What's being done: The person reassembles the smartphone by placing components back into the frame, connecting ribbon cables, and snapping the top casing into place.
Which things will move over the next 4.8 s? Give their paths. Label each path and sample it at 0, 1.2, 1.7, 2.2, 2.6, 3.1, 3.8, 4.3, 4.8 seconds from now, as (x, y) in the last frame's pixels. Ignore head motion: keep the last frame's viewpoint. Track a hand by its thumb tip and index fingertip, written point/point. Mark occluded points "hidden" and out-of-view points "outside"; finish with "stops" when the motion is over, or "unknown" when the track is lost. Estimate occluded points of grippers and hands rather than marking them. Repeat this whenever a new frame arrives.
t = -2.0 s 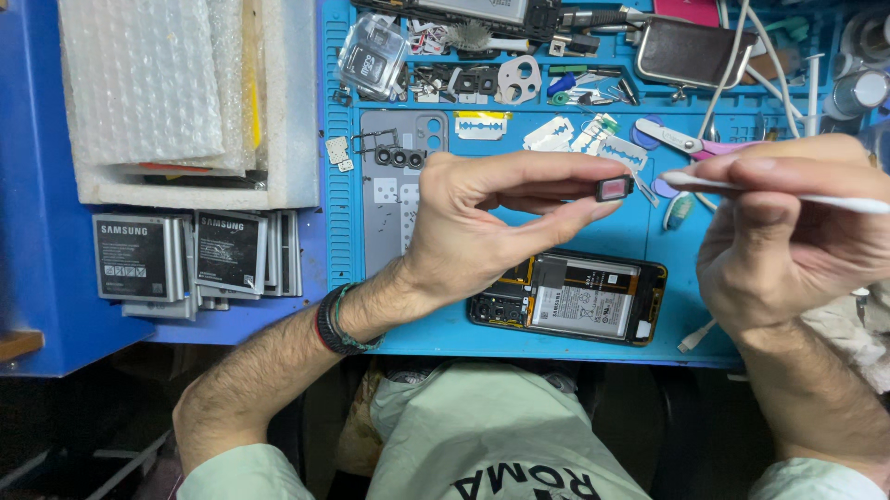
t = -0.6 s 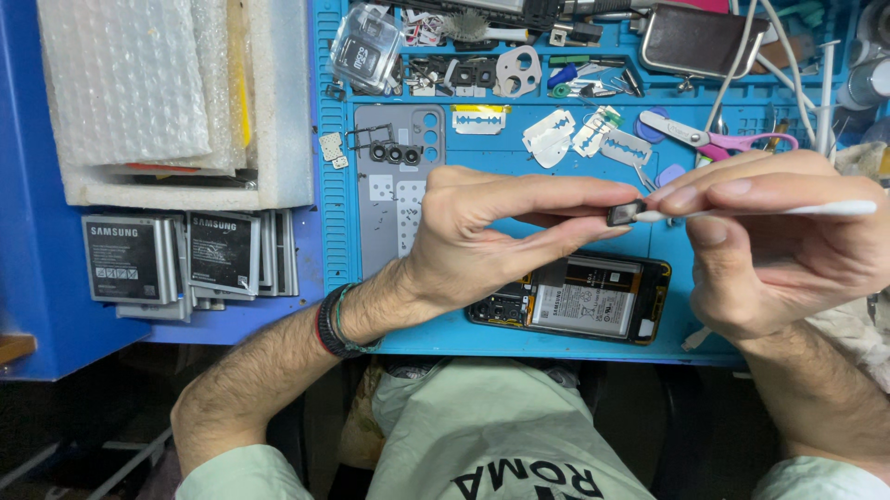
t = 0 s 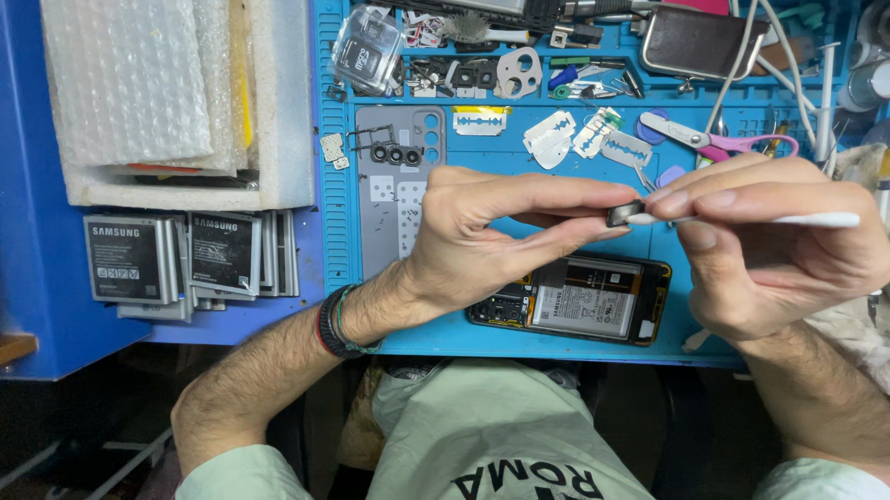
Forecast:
small black speaker module: (624, 214) (621, 217) (621, 212) (619, 212) (619, 208) (617, 201) stops
white cotton swab: (741, 219) (728, 217) (741, 212) (725, 217) (711, 236) (695, 244) (716, 235) (693, 243) (694, 234)
right hand: (694, 215)/(727, 210) (686, 218)/(711, 211) (705, 210)/(727, 203) (686, 214)/(707, 211) (676, 234)/(694, 224) (660, 233)/(684, 228) (685, 231)/(696, 220) (662, 235)/(686, 227) (665, 226)/(689, 222)

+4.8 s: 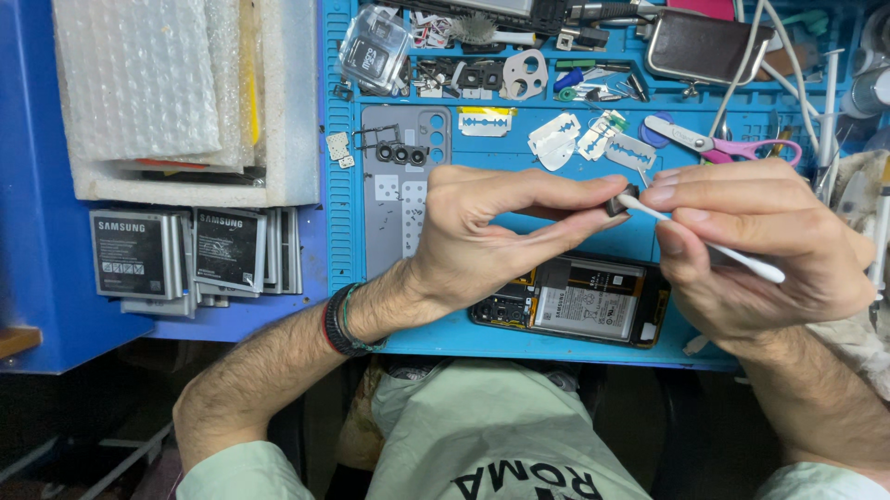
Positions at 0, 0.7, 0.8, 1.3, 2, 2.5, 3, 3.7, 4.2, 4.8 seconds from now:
small black speaker module: (620, 201) (620, 203) (620, 201) (619, 202) (617, 200) (615, 188) (596, 161) (601, 169) (609, 185) (615, 200)
white cotton swab: (699, 237) (700, 235) (705, 232) (698, 238) (678, 256) (791, 164) (730, 174) (717, 186) (724, 199) (742, 245)
left hand: (612, 226)/(611, 195) (611, 227)/(612, 195) (612, 227)/(611, 195) (613, 227)/(613, 195) (611, 222)/(610, 198) (608, 218)/(607, 184) (592, 190)/(592, 155) (599, 206)/(596, 152) (608, 226)/(594, 172) (616, 239)/(601, 187)
right hand: (671, 229)/(694, 225) (670, 228)/(697, 223) (676, 225)/(704, 217) (668, 227)/(686, 224) (646, 228)/(676, 243) (752, 168)/(765, 162) (716, 182)/(709, 176) (704, 195)/(702, 187) (708, 209)/(708, 202) (696, 232)/(711, 233)

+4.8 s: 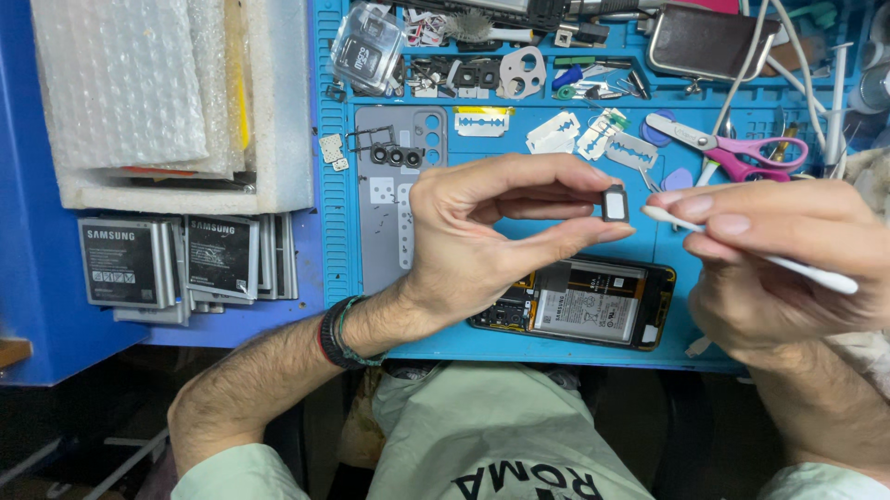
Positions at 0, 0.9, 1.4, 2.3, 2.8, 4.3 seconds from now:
white cotton swab: (747, 249) (717, 232) (709, 236) (700, 246) (695, 243) (729, 214)
right hand: (699, 236)/(715, 236) (670, 224)/(701, 219) (663, 228)/(699, 219) (656, 234)/(690, 225) (653, 230)/(693, 222) (674, 200)/(683, 204)

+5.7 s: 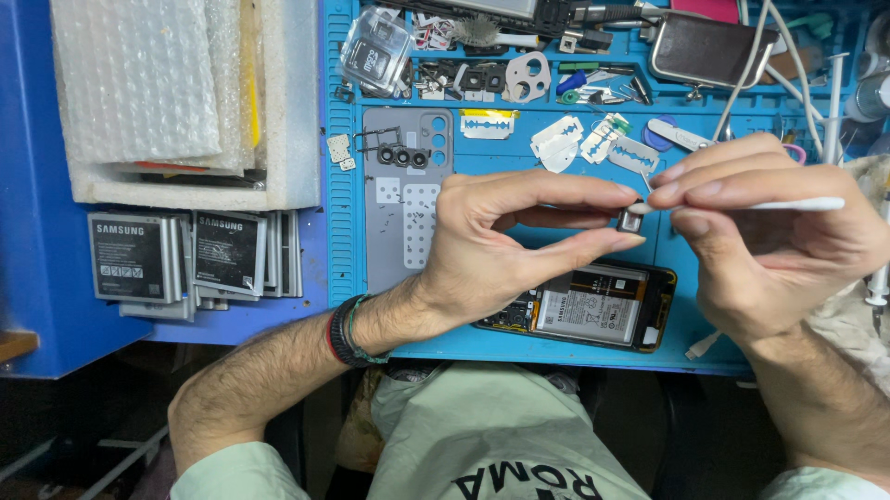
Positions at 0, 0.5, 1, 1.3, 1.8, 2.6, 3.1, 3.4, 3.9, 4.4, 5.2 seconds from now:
small black speaker module: (630, 218) (630, 218) (630, 216) (629, 218) (626, 208) (623, 209) (622, 208) (622, 207) (617, 192) (624, 211) (629, 227)
white cotton swab: (734, 207) (734, 209) (730, 219) (732, 212) (770, 205) (699, 240) (701, 240) (750, 227) (677, 180) (662, 181) (652, 201)
left hand: (627, 255)/(626, 205) (628, 253)/(626, 203) (628, 252)/(626, 204) (628, 253)/(625, 203) (626, 249)/(619, 197) (624, 244)/(615, 196) (625, 243)/(614, 195) (626, 243)/(614, 195) (617, 228)/(610, 185) (631, 253)/(622, 193) (627, 249)/(627, 219)
right hand: (687, 207)/(709, 204) (686, 211)/(704, 207) (683, 218)/(697, 211) (686, 211)/(705, 205) (717, 200)/(742, 196) (657, 225)/(687, 221) (660, 221)/(689, 220) (702, 217)/(725, 208) (650, 192)/(655, 201) (639, 206)/(638, 215) (640, 229)/(634, 229)

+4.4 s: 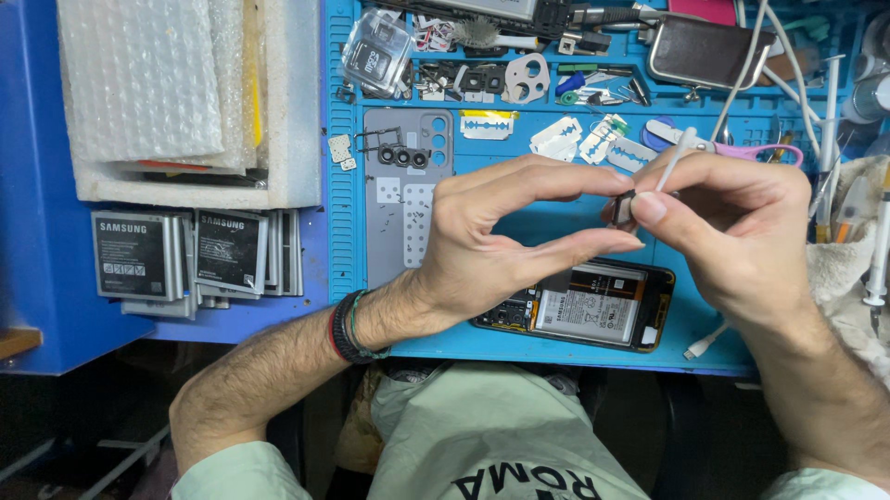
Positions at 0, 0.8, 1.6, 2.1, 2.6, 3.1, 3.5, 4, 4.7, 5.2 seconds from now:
white cotton swab: (661, 181) (651, 200) (665, 189) (775, 197) (736, 220) (718, 234) (720, 238) (727, 231) (720, 236) (725, 222)
left hand: (630, 250)/(621, 191) (625, 247)/(625, 217) (621, 246)/(627, 201) (611, 231)/(615, 198) (613, 232)/(615, 200) (614, 238)/(617, 205) (617, 243)/(619, 215) (617, 242)/(618, 216) (617, 242)/(620, 212) (618, 243)/(624, 207)
right hand: (638, 206)/(638, 215) (640, 228)/(634, 228) (651, 210)/(644, 210) (741, 207)/(733, 185) (691, 211)/(697, 207) (679, 221)/(689, 215) (675, 226)/(687, 217) (684, 217)/(692, 212) (681, 220)/(682, 210) (676, 211)/(678, 203)

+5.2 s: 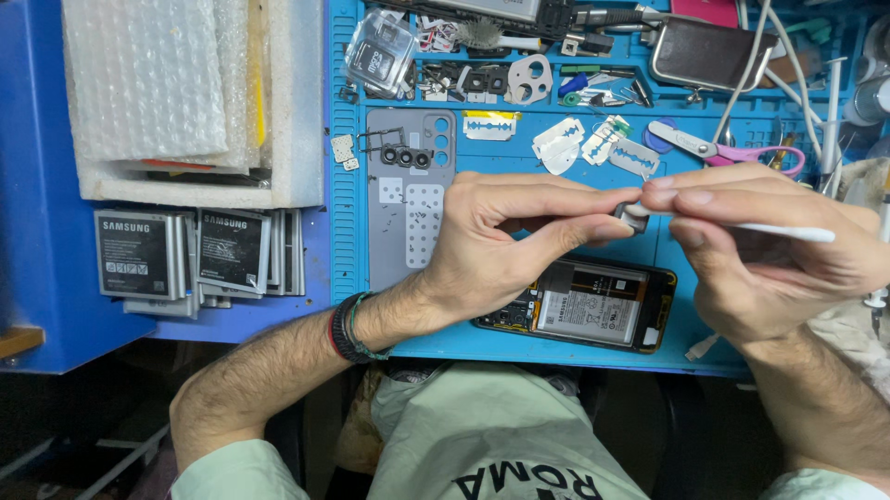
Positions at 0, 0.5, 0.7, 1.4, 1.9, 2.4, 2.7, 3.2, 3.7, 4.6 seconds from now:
small black speaker module: (631, 217) (630, 215) (629, 214) (629, 220) (618, 205) (631, 220) (637, 229) (628, 213) stops
white cotton swab: (729, 224) (779, 197) (736, 237) (718, 249) (707, 185) (676, 181) (663, 191) (684, 178) (754, 235) (727, 247)
left hand: (622, 244)/(628, 209) (622, 241)/(626, 209) (619, 241)/(623, 209) (625, 256)/(623, 218) (614, 239)/(612, 205) (622, 255)/(624, 221) (630, 264)/(637, 204) (626, 249)/(624, 199) (626, 264)/(630, 216) (623, 259)/(627, 212)
right hand: (680, 213)/(681, 205) (731, 199)/(735, 190) (691, 222)/(696, 216) (670, 228)/(688, 224) (669, 196)/(671, 196) (645, 211)/(648, 220) (648, 224)/(638, 221) (665, 204)/(659, 209) (710, 228)/(710, 216) (682, 230)/(694, 218)

